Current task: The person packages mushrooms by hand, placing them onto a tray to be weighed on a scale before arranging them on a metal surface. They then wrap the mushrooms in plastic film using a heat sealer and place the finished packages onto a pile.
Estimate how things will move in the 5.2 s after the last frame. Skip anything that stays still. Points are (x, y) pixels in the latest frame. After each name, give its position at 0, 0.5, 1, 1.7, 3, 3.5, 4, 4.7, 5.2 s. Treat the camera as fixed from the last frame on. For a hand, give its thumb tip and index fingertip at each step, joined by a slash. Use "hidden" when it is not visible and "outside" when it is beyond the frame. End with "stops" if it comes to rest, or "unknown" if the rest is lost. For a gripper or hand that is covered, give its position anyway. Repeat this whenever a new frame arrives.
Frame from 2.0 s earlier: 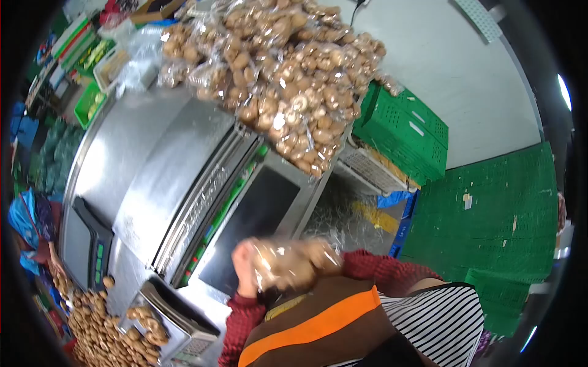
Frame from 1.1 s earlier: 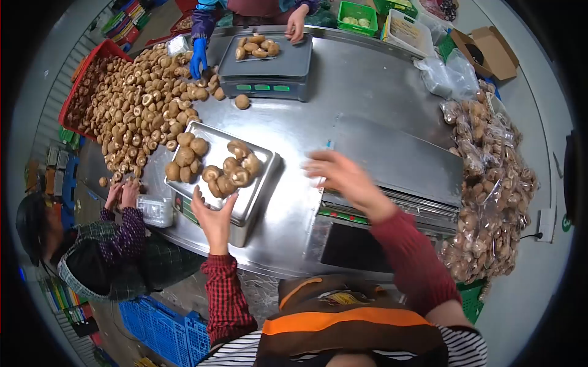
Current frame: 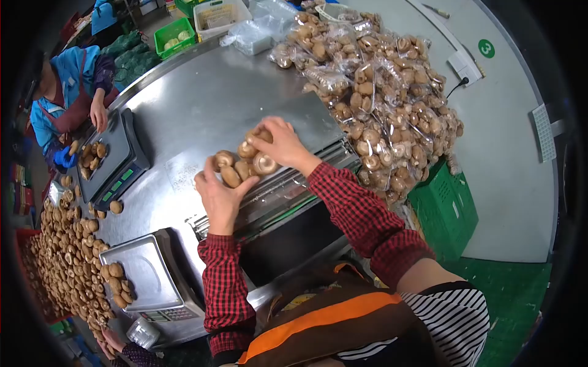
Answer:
clear tray of brown mushrooms: (245, 161) (249, 156) (249, 156) (254, 160) (336, 290) (436, 129) hidden hidden hidden
clear tray of brown mushrooms: (92, 158) (92, 158) (92, 158) (92, 158) (92, 158) (92, 158) (188, 168) (250, 157) (250, 157)
left hand: (252, 180)/(210, 159) (222, 218)/(221, 231) (203, 153)/(200, 146) (210, 181)/(215, 190) (319, 268)/(338, 252) (335, 202)/(339, 199) (202, 174)/(152, 171) (224, 223)/(216, 233) (158, 162)/(172, 158)
right hand: (255, 141)/(259, 126) (310, 171)/(315, 173) (267, 100)/(263, 108) (281, 129)/(278, 136) (359, 278)/(348, 261) (429, 130)/(438, 135) (172, 152)/(166, 140) (320, 168)/(333, 167) (305, 77)/(292, 85)

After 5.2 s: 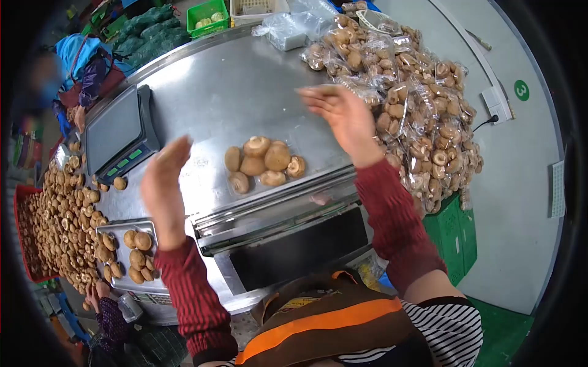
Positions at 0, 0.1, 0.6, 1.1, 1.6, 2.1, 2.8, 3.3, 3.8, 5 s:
clear tray of brown mushrooms: (265, 163) (265, 163) (266, 168) (287, 214) (319, 264) (317, 312) hidden hidden hidden hidden
clear tray of brown mushrooms: (140, 256) (140, 256) (140, 256) (140, 256) (140, 256) (140, 256) (140, 256) (136, 255) (250, 165) (255, 165)
left hand: (164, 161)/(180, 159) (199, 143)/(207, 130) (241, 194)/(222, 158) (228, 216)/(234, 229) (278, 251)/(269, 259) (316, 301)/(331, 300) (157, 275)/(142, 280) (156, 270)/(119, 263) (257, 196)/(216, 156) (227, 191)/(217, 173)
right hand: (338, 93)/(323, 99) (307, 96)/(294, 101) (293, 144)/(304, 146) (343, 188)/(335, 195) (362, 251)/(357, 256) (351, 292)/(341, 282) (206, 158)/(202, 157) (129, 249)/(131, 223) (283, 152)/(305, 137) (291, 140)/(303, 144)

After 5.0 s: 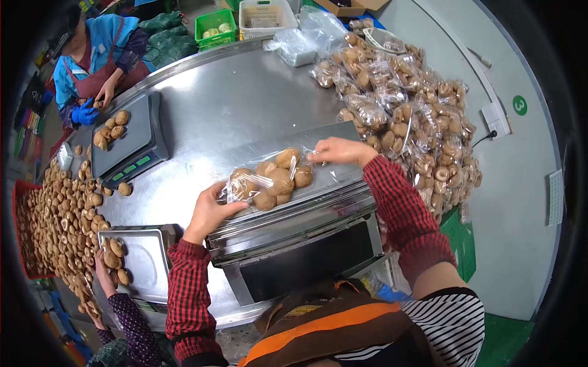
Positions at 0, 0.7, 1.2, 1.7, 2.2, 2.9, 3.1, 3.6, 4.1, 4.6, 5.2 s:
clear tray of brown mushrooms: (269, 179) (310, 265) (326, 296) (343, 206) hidden hidden hidden hidden hidden hidden hidden
clear tray of brown mushrooms: (115, 261) (115, 261) (115, 261) (115, 261) (115, 261) (241, 209) (327, 162) (347, 139) stops
clear tray of brown mushrooms: (111, 130) (111, 130) (111, 130) (111, 130) (111, 130) (111, 130) (111, 130) (111, 130) (201, 174) (266, 177) (267, 179)
left hand: (243, 203)/(232, 185) (264, 267)/(264, 282) (312, 277)/(314, 286) (275, 249)/(313, 240) (161, 286)/(127, 286) (253, 252)/(212, 221) (325, 198)/(307, 154) (335, 166)/(328, 111) (216, 194)/(168, 182) (250, 213)/(219, 179) (241, 237)/(230, 245)
right hand: (306, 156)/(316, 160) (356, 248)/(352, 254) (335, 294)/(331, 292) (381, 208)/(379, 196) (141, 239)/(145, 225) (250, 203)/(264, 175) (337, 150)/(350, 137) (367, 133)/(371, 132) (192, 159)/(196, 143) (299, 174)/(305, 157) (331, 205)/(343, 206)

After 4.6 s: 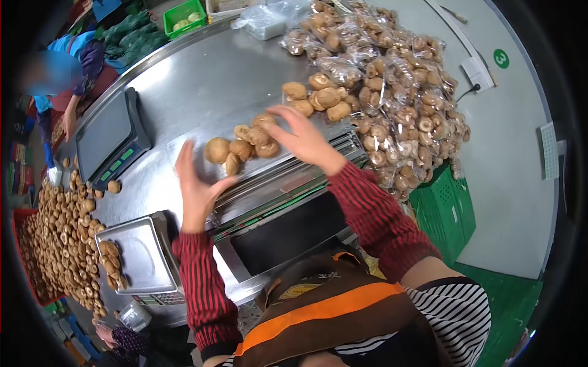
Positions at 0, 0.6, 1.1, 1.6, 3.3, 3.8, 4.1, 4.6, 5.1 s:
clear tray of brown mushrooms: (317, 98) (317, 98) (317, 98) (317, 98) (317, 98) (317, 98) (317, 98) (316, 97) (251, 145)
clear tray of brown mushrooms: (243, 144) (242, 145) (242, 145) (243, 149) (314, 240) (319, 295) (338, 211) hidden hidden
left hand: (229, 179)/(195, 151) (226, 207)/(217, 218) (174, 139)/(181, 126) (240, 180)/(213, 144) (291, 222)/(284, 228) (319, 285)/(324, 276) (335, 204)/(349, 204) (305, 113)/(276, 79) (259, 166)/(222, 133)
right hand: (271, 131)/(276, 116) (312, 163)/(325, 164) (271, 77)/(270, 86) (256, 104)/(277, 112) (344, 230)/(339, 229) (350, 265)/(338, 255) (374, 192)/(363, 182) (329, 83)/(332, 72) (251, 144)/(245, 118)

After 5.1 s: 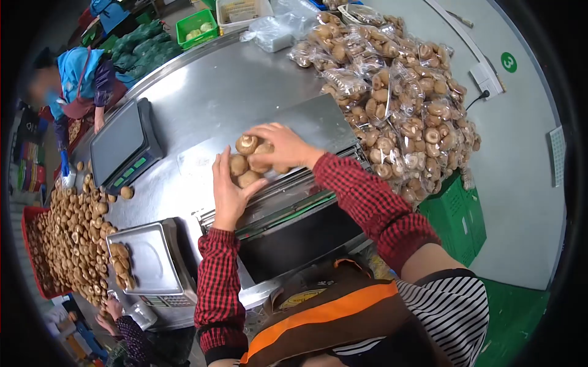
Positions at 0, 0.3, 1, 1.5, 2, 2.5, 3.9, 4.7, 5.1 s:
clear tray of brown mushrooms: (256, 159) (255, 159) (255, 159) (257, 162) (257, 161) (306, 244) (383, 61) hidden hidden
clear tray of brown mushrooms: (121, 265) (121, 265) (121, 265) (121, 265) (121, 265) (121, 265) (121, 265) (119, 266) (140, 229)
left hand: (264, 180)/(228, 147) (209, 212)/(199, 213) (149, 167)/(165, 162) (248, 196)/(222, 154) (221, 181)/(219, 187) (259, 248)/(263, 261) (222, 232)/(231, 225) (136, 277)/(113, 278) (158, 245)/(124, 235)
right hand: (256, 158)/(250, 132) (332, 153)/(340, 154) (311, 78)/(296, 86) (268, 121)/(282, 134) (299, 131)/(297, 141) (353, 230)/(352, 235) (398, 52)/(372, 54) (113, 262)/(113, 240) (146, 230)/(147, 193)

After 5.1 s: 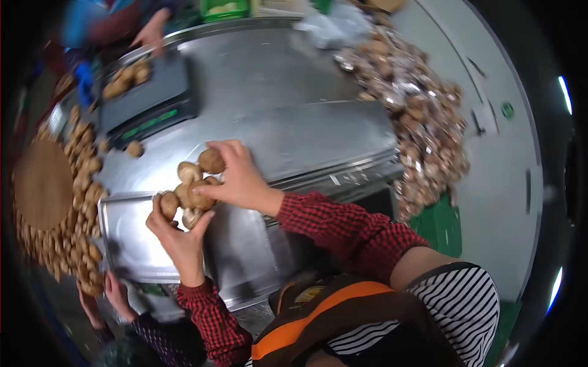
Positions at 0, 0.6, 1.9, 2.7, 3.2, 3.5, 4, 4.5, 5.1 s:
clear tray of brown mushrooms: (191, 188) (343, 138) (342, 139) (359, 210) (357, 231) (389, 275) (414, 165) hidden hidden
clear tray of brown mushrooms: (127, 79) (127, 79) (127, 79) (127, 79) (127, 79) (127, 79) (127, 79) (267, 128) (269, 131)
clear tray of brown mushrooms: (89, 273) (89, 273) (89, 273) (89, 273) (89, 273) (89, 273) (89, 273) (89, 273) (149, 223)
left hand: (212, 213)/(160, 195) (315, 177)/(287, 163) (337, 167)/(309, 129) (319, 212)/(315, 227) (346, 211)/(338, 219) (373, 245)/(382, 247) (399, 189)/(402, 188) (261, 232)/(258, 230) (155, 247)/(116, 244)
right hand: (202, 191)/(214, 143) (385, 152)/(386, 144) (354, 114)/(356, 129) (393, 196)/(385, 202) (370, 229)/(365, 227) (380, 268)/(370, 267) (428, 158)/(420, 155) (311, 100)/(297, 101) (134, 227)/(147, 190)

